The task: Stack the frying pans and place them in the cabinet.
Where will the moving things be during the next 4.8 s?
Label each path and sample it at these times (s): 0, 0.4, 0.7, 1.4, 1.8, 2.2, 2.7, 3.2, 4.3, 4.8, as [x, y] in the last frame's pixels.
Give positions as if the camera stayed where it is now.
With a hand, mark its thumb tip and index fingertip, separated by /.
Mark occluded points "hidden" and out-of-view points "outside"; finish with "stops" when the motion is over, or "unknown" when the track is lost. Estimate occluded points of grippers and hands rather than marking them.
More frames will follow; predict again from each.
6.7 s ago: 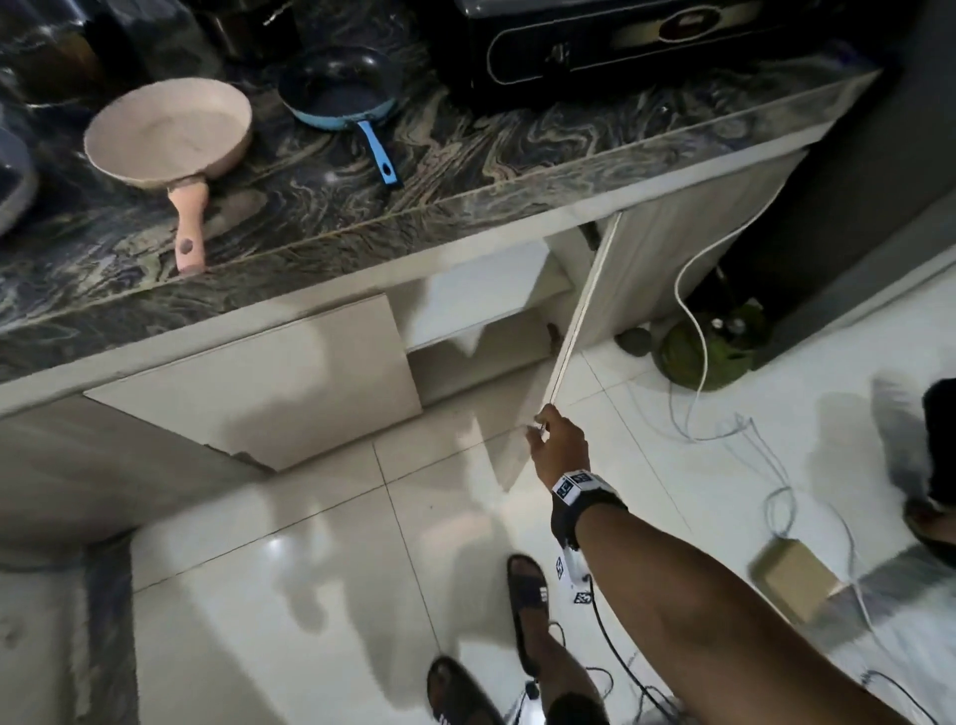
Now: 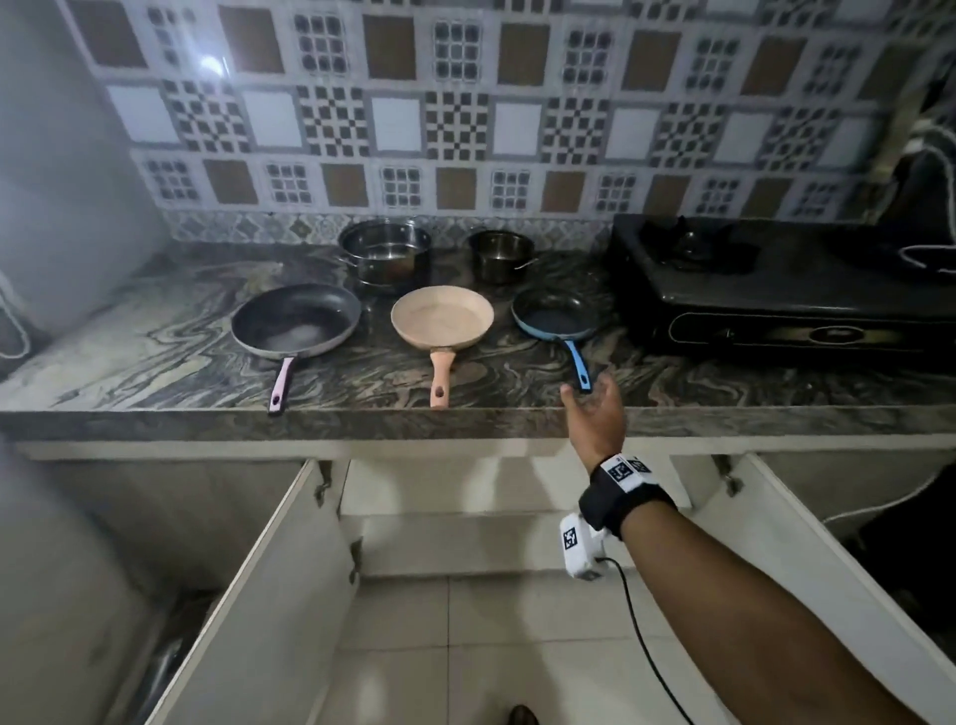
small blue frying pan: [556, 314] [548, 307] [544, 302] [535, 293] [453, 288] [442, 300] [439, 299] [436, 302] [332, 300] [330, 303]
peach frying pan: [442, 317] [442, 317] [442, 317] [442, 320] [436, 323] [444, 319] [445, 315] [446, 315] [344, 320] [341, 321]
large dark frying pan with pink handle: [296, 320] [296, 320] [296, 320] [296, 320] [296, 320] [296, 320] [296, 320] [296, 315] [338, 320] [332, 315]

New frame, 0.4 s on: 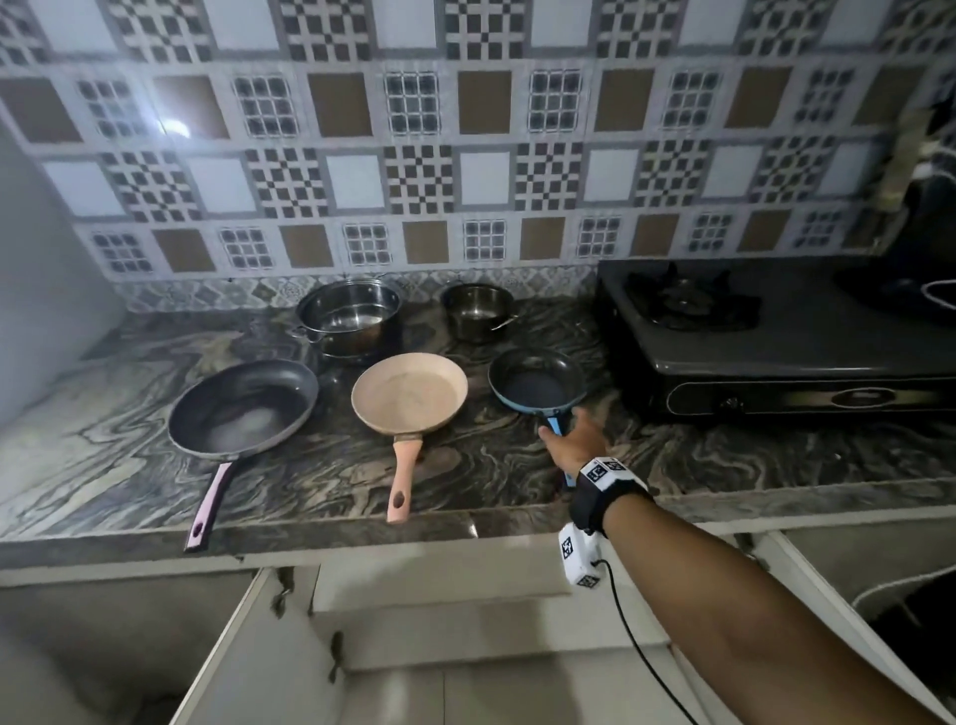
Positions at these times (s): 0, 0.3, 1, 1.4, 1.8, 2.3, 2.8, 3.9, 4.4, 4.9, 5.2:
small blue frying pan: [519, 397] [515, 386] [509, 367] [414, 368] [402, 382] [396, 385] [394, 387] [271, 396] [268, 400] hidden hidden
peach frying pan: [409, 393] [409, 393] [408, 398] [402, 401] [412, 396] [410, 394] [412, 394] [294, 409] [291, 410] hidden hidden
large dark frying pan with pink handle: [243, 408] [243, 408] [243, 408] [243, 408] [243, 408] [243, 408] [239, 406] [282, 414] [271, 414] hidden hidden

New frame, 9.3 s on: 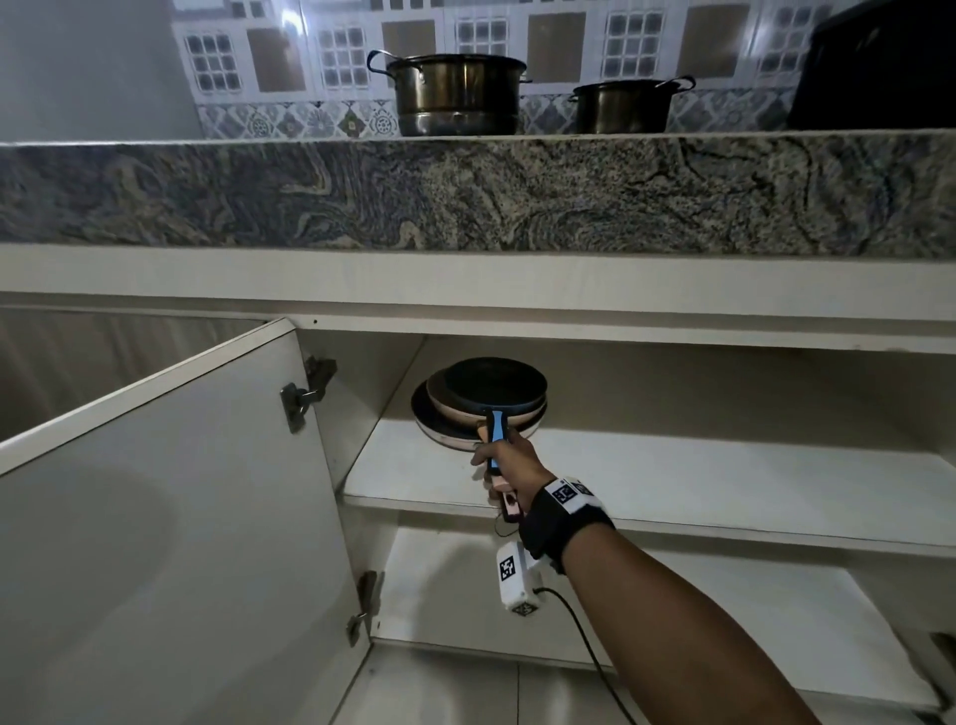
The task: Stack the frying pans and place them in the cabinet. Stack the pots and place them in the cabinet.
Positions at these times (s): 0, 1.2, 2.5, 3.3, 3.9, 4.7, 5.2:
small steel pot: [623, 108] [623, 108] [623, 108] hidden hidden hidden [589, 10]

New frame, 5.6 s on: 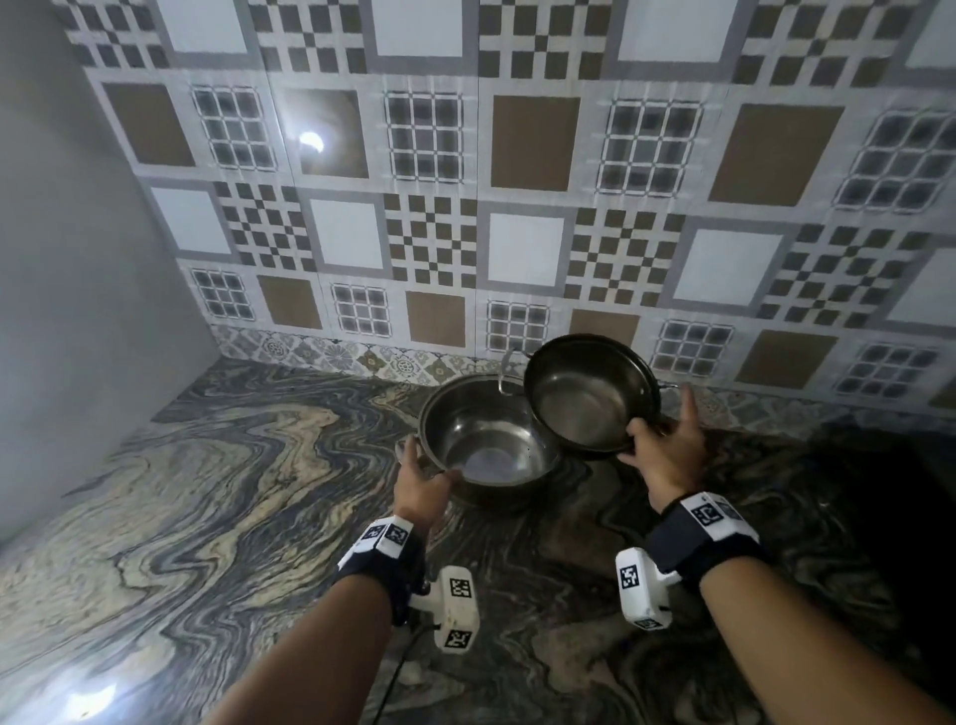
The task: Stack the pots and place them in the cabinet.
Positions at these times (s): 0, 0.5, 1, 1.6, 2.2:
small steel pot: [590, 395] [547, 422] [536, 442] [540, 448] [545, 451]
large steel pot: [490, 441] [522, 452] [520, 450] [529, 451] [534, 454]
left hand: [461, 475]/[418, 435] [483, 482]/[462, 430] [488, 477]/[460, 432] [475, 483]/[458, 431] [470, 473]/[475, 427]
right hand: [634, 427]/[686, 380] [585, 407]/[622, 364] [575, 433]/[593, 376] [582, 431]/[625, 402] [621, 423]/[624, 404]

